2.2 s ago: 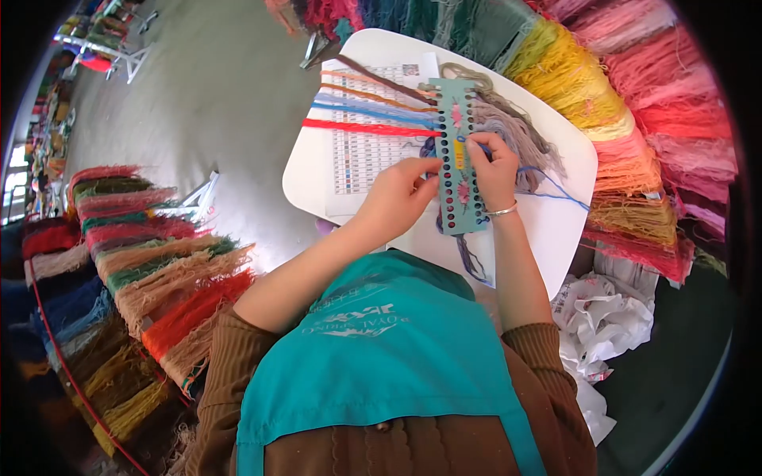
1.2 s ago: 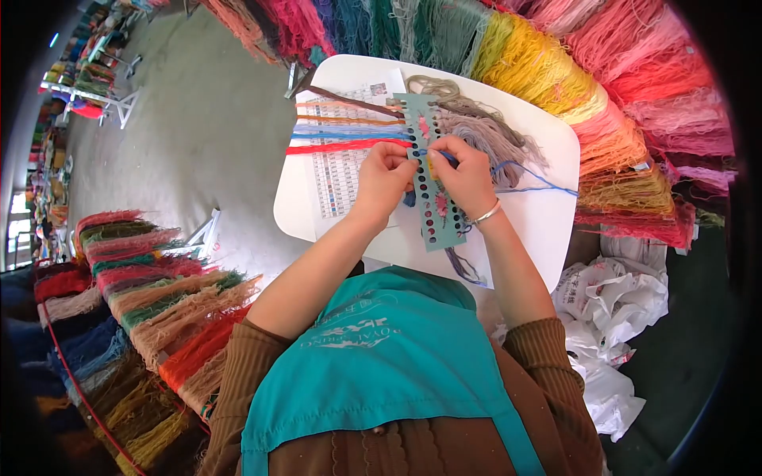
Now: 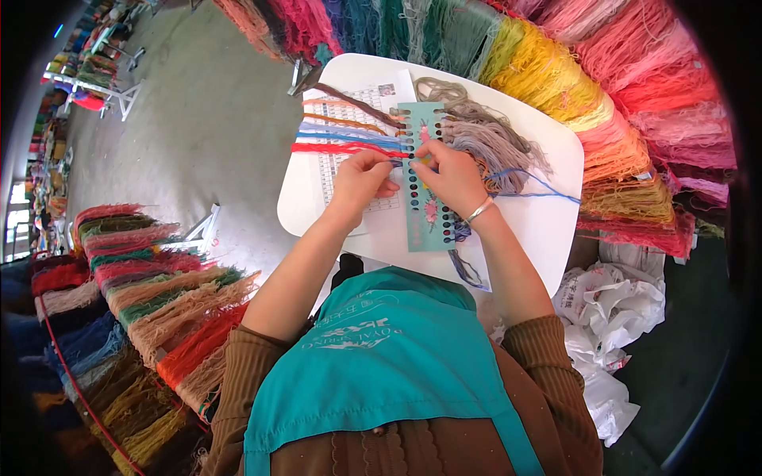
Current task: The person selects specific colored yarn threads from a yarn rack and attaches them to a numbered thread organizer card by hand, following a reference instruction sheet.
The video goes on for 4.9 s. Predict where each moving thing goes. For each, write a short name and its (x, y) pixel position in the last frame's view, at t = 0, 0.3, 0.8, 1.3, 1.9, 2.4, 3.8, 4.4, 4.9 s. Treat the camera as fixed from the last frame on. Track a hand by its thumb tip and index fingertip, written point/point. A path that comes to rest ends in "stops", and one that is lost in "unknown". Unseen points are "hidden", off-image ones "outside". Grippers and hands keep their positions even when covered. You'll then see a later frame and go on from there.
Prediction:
teal thread organizer card: (425, 178) (422, 180) (424, 181) (422, 177) (415, 183) (387, 182) (348, 189) (344, 193) (339, 196)
blue yarn strands: (512, 174) (513, 173) (510, 174) (508, 175) (416, 163) (289, 154) (349, 150) stops
left hand: (388, 164)/(391, 164) (383, 161)/(389, 164) (381, 162)/(377, 155) (400, 165)/(399, 173) (411, 163)/(409, 172) (179, 154)/(175, 170) (332, 234)/(336, 216) stops
right hand: (414, 166)/(423, 156) (412, 167)/(421, 145) (413, 167)/(421, 147) (410, 167)/(422, 153) (413, 158)/(421, 156) (420, 160)/(423, 153) (429, 186)/(447, 160) stops

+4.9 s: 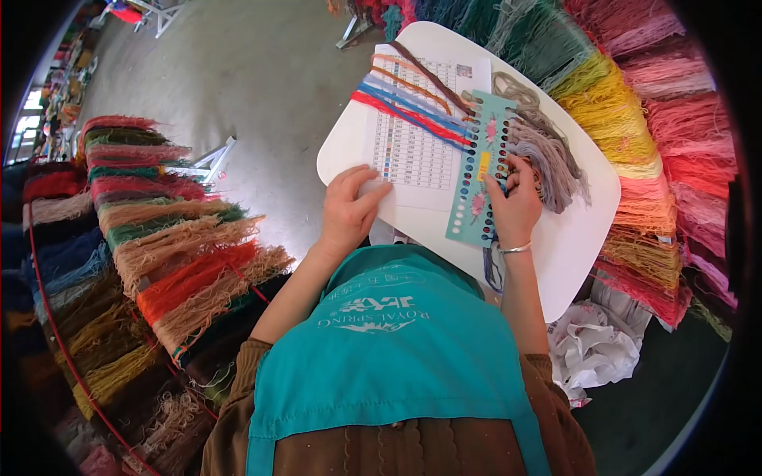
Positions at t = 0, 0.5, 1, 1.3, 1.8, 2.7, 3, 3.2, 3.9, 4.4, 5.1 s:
teal thread organizer card: (482, 168) (483, 167) (472, 160) (464, 153) (440, 152) (265, 239) stops
right hand: (486, 179)/(509, 160) (486, 179)/(508, 160) (490, 175)/(505, 157) (493, 170)/(505, 151) (471, 157)/(474, 141) (354, 143)/(350, 136) (307, 152)/(306, 146) (288, 160)/(287, 156) (287, 162)/(285, 158) (270, 166)/(271, 163) (180, 231)/(178, 227)

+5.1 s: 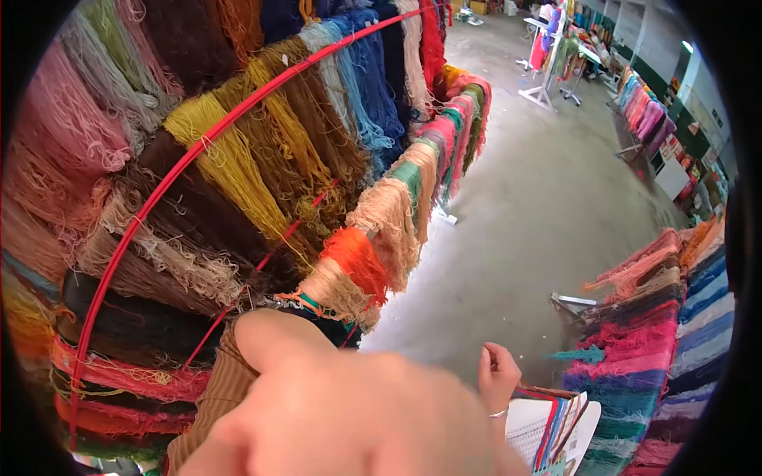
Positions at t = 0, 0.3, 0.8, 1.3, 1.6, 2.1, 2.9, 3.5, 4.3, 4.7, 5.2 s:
left hand: outside (471, 367)/(429, 361) (452, 422)/(419, 415) (387, 434)/(376, 431) (103, 271)/(96, 248) (85, 240)/(91, 220) (78, 232)/(94, 219) (87, 241)/(93, 219) (102, 256)/(92, 214) unknown
right hand: (486, 347)/(488, 343) (481, 305)/(467, 295) (465, 316)/(441, 317) (399, 377)/(382, 374) (321, 387)/(321, 384) (143, 279)/(144, 269) (130, 277)/(130, 277) (140, 327)/(136, 323) (164, 284)/(165, 276) (138, 262)/(140, 255) (137, 266)/(140, 258)

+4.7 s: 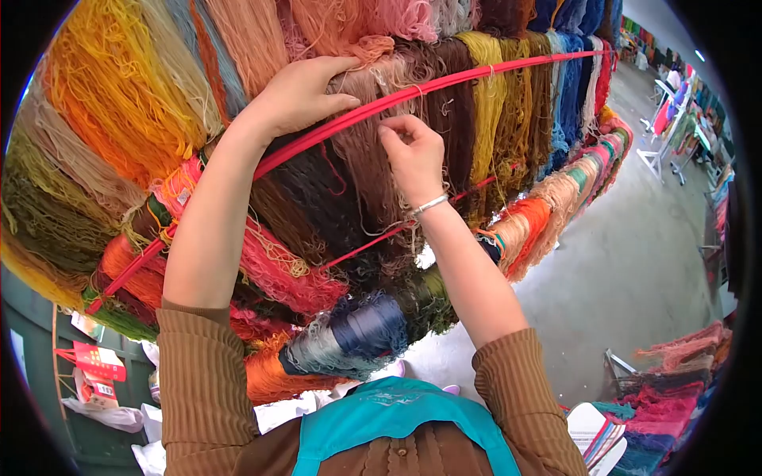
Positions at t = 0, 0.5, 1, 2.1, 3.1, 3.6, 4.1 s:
pinkish-beige yarn strands: hidden hidden (394, 126) (579, 297) (662, 370) hidden (690, 375)
right hand: (384, 130)/(385, 127) (382, 132)/(383, 128) (396, 127)/(398, 128) (596, 323)/(594, 326) (680, 365)/(677, 368) unknown

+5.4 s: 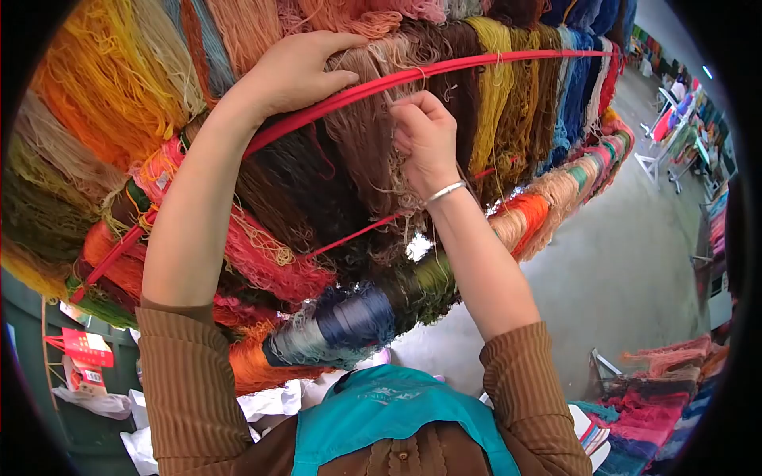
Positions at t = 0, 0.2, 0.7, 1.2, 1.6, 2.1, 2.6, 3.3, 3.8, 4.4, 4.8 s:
pinkish-beige yarn strands: (394, 107) (397, 109) (393, 125) (397, 126) (398, 125) (400, 124) (389, 116) (408, 126) (439, 170) (540, 308) (615, 397)
right hand: (394, 109)/(399, 108) (401, 112)/(410, 112) (395, 124)/(389, 125) (399, 126)/(397, 129) (404, 124)/(403, 128) (403, 127)/(399, 126) (390, 118)/(394, 119) (415, 127)/(414, 127) (447, 187)/(454, 186) (557, 321)/(553, 325) (645, 401)/(643, 395)

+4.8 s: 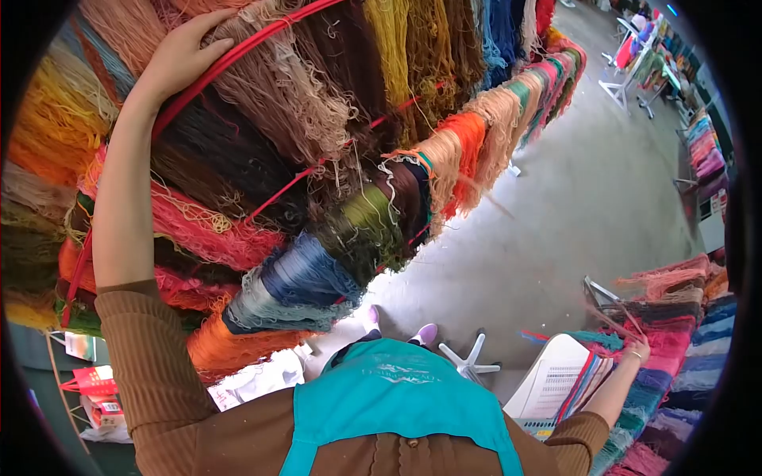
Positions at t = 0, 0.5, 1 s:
pinkish-beige yarn strands: (613, 324) (644, 281) (639, 296)
left hand: (223, 41)/(229, 11) (479, 148)/(504, 127) (617, 292)/(607, 289)
right hand: (646, 325)/(643, 319) (654, 276)/(651, 281) (653, 316)/(645, 319)

